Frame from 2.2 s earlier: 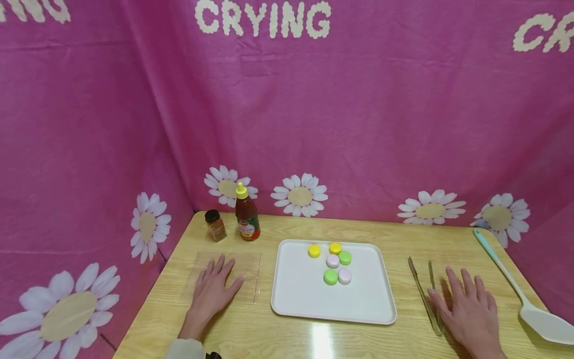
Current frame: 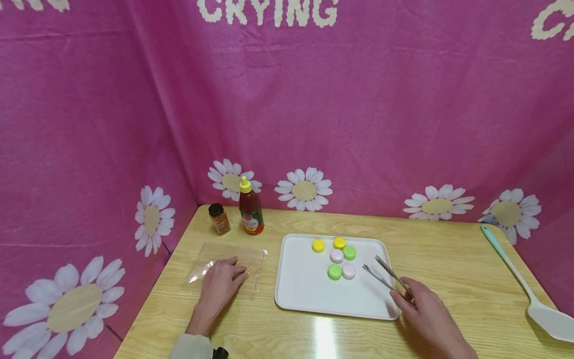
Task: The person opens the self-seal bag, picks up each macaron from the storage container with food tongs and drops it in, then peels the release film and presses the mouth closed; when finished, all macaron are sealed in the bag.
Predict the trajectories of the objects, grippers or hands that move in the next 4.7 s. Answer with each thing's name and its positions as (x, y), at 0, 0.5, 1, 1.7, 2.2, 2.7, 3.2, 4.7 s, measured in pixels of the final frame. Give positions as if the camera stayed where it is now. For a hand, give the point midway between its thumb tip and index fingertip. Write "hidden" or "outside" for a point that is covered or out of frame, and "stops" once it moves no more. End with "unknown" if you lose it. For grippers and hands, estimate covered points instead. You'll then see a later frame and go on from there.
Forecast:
metal food tongs: (389, 280) (377, 286) (371, 281) (369, 287) (368, 287) (368, 286) (371, 281) (292, 268)
clear self-seal bag: (228, 271) (231, 265) (238, 263) (240, 263) (242, 260) (242, 260) (241, 262) (247, 261)
pink macaron: (349, 271) (349, 271) (349, 271) (349, 271) (348, 272) (347, 271) (348, 264) (267, 264)
left hand: (252, 267) (249, 263) (257, 258) (259, 259) (260, 259) (259, 258) (262, 258) (266, 258)
right hand: (391, 282) (382, 294) (377, 288) (374, 287) (374, 286) (375, 286) (376, 279) (298, 266)

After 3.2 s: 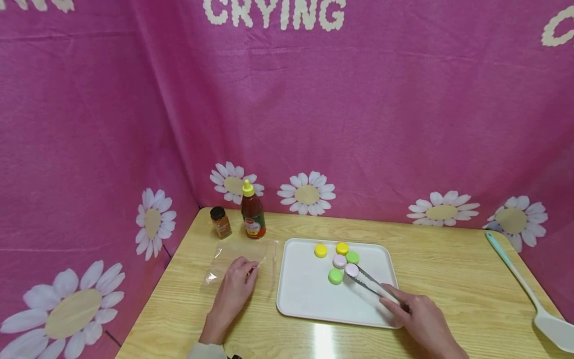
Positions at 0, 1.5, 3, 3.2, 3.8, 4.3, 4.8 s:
metal food tongs: (375, 287) (294, 273) (269, 273) (265, 273) (259, 274) (275, 277) (320, 281)
pink macaron: (352, 270) (270, 269) hidden hidden (225, 278) stops
right hand: (380, 286) (301, 271) (272, 273) (272, 278) (262, 275) (284, 273) (331, 281)

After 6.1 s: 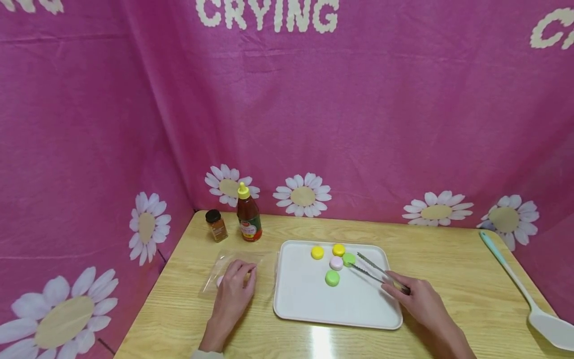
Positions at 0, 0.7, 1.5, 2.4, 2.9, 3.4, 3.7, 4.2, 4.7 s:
metal food tongs: (378, 273) (373, 273) (379, 269) (340, 278) (298, 278) (275, 274) (265, 273) (253, 269) (252, 269)
green macaron: (349, 259) (350, 259) (355, 255) (314, 267) (274, 270) (251, 264) (242, 263) (228, 261) (228, 263)
right hand: (383, 274) (377, 274) (385, 269) (347, 278) (307, 277) (281, 271) (270, 269) (260, 266) (260, 267)

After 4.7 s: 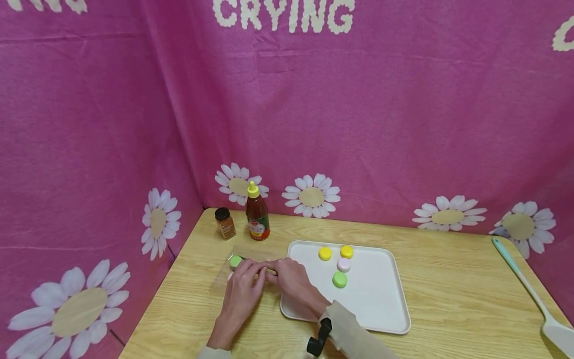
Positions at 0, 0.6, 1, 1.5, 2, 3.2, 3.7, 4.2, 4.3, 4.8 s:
metal food tongs: (260, 268) (268, 268) (274, 272) (290, 282) (324, 295) (364, 295) stops
right hand: (268, 266) (271, 265) (281, 269) (301, 281) (334, 296) (369, 292) stops

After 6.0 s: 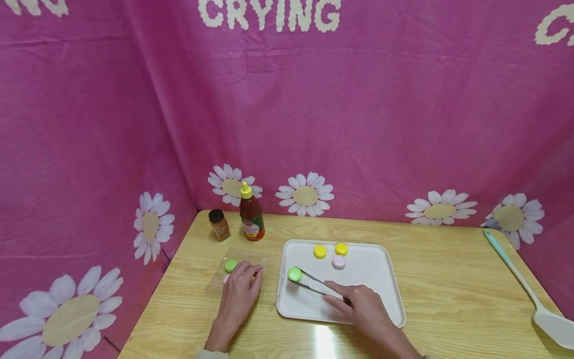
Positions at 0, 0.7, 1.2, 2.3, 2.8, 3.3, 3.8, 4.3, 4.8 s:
metal food tongs: (317, 286) (289, 280) (272, 275) (265, 269) (272, 270) (285, 275) (312, 283) (352, 289) (364, 288)
green macaron: (294, 274) (268, 270) (254, 264) (245, 261) stops
right hand: (326, 285) (297, 278) (281, 273) (273, 266) (279, 268) (295, 272) (322, 283) (359, 290) (372, 290)

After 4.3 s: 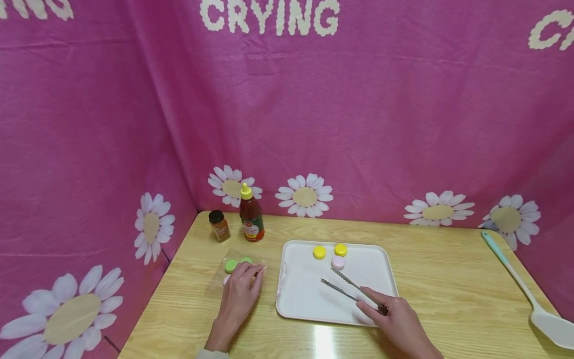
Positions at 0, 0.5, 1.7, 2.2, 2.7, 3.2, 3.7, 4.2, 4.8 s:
metal food tongs: (351, 289) (362, 288) (360, 276) (360, 276) (359, 276) (337, 283) (304, 288) (283, 290) (271, 287)
pink macaron: (338, 262) (338, 262) (338, 262) (338, 262) (336, 262) (313, 270) (279, 279) (262, 286) hidden
right hand: (357, 290) (370, 290) (367, 276) (367, 277) (366, 277) (345, 284) (312, 286) (292, 286) (280, 283)

